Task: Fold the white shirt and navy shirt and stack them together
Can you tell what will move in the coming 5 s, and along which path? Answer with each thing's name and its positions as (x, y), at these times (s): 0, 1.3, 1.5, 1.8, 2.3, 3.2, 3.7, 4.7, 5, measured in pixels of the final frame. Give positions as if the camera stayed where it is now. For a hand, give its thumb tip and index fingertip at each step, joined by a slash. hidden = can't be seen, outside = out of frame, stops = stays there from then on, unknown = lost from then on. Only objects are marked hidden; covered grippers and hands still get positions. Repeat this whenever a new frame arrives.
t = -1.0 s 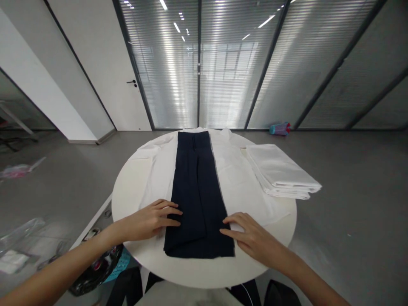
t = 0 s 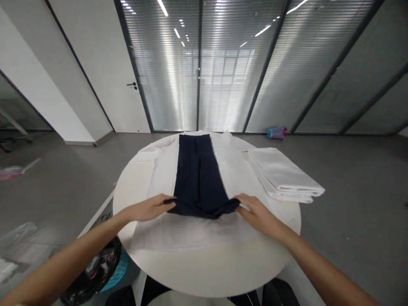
navy shirt: (200, 181) (202, 172) (200, 176) (201, 174) (203, 171) (198, 167) (199, 170) (199, 175) (199, 175)
left hand: (176, 204)/(181, 202) (201, 172)/(203, 166) (214, 168)/(217, 164) (220, 160)/(218, 164) (209, 168)/(209, 159) (183, 206)/(194, 196) (177, 201)/(182, 202) (177, 180)/(177, 180) (183, 197)/(190, 181)
right hand: (232, 204)/(226, 208) (220, 169)/(218, 171) (219, 164)/(216, 166) (220, 163)/(221, 163) (220, 162)/(220, 163) (213, 204)/(208, 184) (223, 198)/(219, 199) (225, 176)/(222, 178) (214, 188)/(210, 177)

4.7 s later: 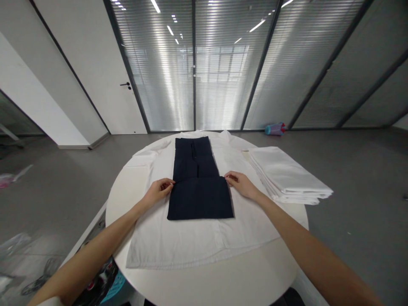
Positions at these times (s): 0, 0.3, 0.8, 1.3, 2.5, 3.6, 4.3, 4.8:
navy shirt: (198, 178) (198, 179) (197, 182) (196, 183) (199, 186) (199, 188) stops
left hand: (174, 185)/(175, 185) (182, 204)/(189, 187) (188, 141)/(188, 137) (198, 142)/(193, 137) (179, 150)/(177, 158) (183, 165)/(182, 150) (181, 155)/(180, 148) (192, 162)/(190, 154)
right hand: (225, 179)/(223, 180) (215, 193)/(209, 181) (213, 191)/(208, 183) (212, 193)/(208, 184) (209, 144)/(211, 143) (209, 160)/(207, 155) (205, 156)/(203, 150) (201, 156)/(204, 151)

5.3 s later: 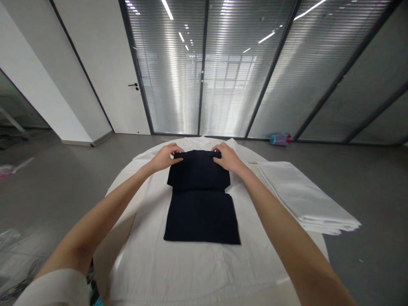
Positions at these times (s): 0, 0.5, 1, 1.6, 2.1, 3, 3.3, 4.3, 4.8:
navy shirt: (201, 198) (202, 215) (201, 216) (200, 215) (199, 213) (301, 189) (293, 193) (302, 191) (302, 191)
white button-up shirt: (201, 255) (201, 255) (201, 255) (201, 255) (201, 255) (201, 255) (201, 255) (201, 255) (198, 234)
left hand: (183, 159)/(184, 155) (172, 234)/(180, 237) (203, 225)/(205, 196) (177, 209)/(174, 191) (171, 218)/(164, 176) (282, 163)/(285, 161) (303, 184)/(303, 174) (155, 168)/(155, 165) unknown
right hand: (216, 158)/(211, 153) (241, 237)/(226, 236) (198, 215)/(198, 192) (220, 201)/(225, 195) (230, 204)/(234, 176) (338, 200)/(340, 195) (299, 180)/(296, 172) (246, 175)/(246, 163) (198, 186)/(196, 181)

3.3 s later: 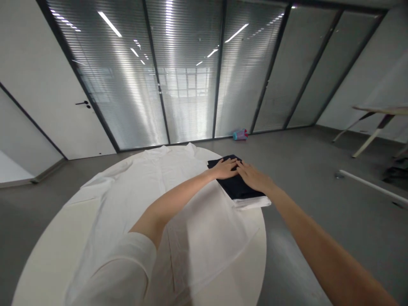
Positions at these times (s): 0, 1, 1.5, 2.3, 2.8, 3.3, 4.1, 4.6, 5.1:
white button-up shirt: (159, 196) (159, 196) (159, 206) (158, 222) (158, 221) (162, 214) (163, 212) (160, 213) (156, 213)
left hand: (240, 170)/(241, 162) (106, 192)/(107, 188) unknown
right hand: (237, 168)/(236, 162) (191, 175)/(192, 164) (156, 197)/(155, 192) (143, 202)/(144, 193) (169, 213)/(170, 197) (171, 214)/(170, 198) unknown

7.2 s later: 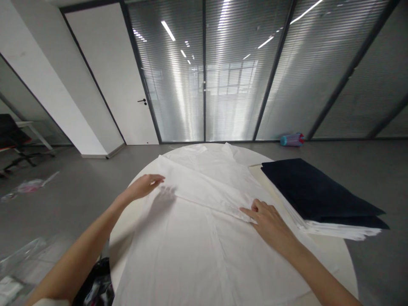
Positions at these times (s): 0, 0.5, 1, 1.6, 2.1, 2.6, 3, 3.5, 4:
white button-up shirt: (205, 218) (207, 215) (205, 214) (201, 218) (200, 216) (199, 214) (199, 217) (196, 215) (197, 213)
left hand: (160, 182)/(165, 180) (174, 166)/(169, 161) (176, 162)/(170, 157) (191, 193)/(192, 179) (189, 194)/(190, 180) (188, 193)/(190, 180) (174, 174)/(177, 167) (182, 152)/(190, 149) (190, 154)/(193, 154)
right hand: (257, 217)/(239, 210) (261, 222)/(241, 217) (237, 229)/(232, 203) (240, 197)/(235, 196) unknown

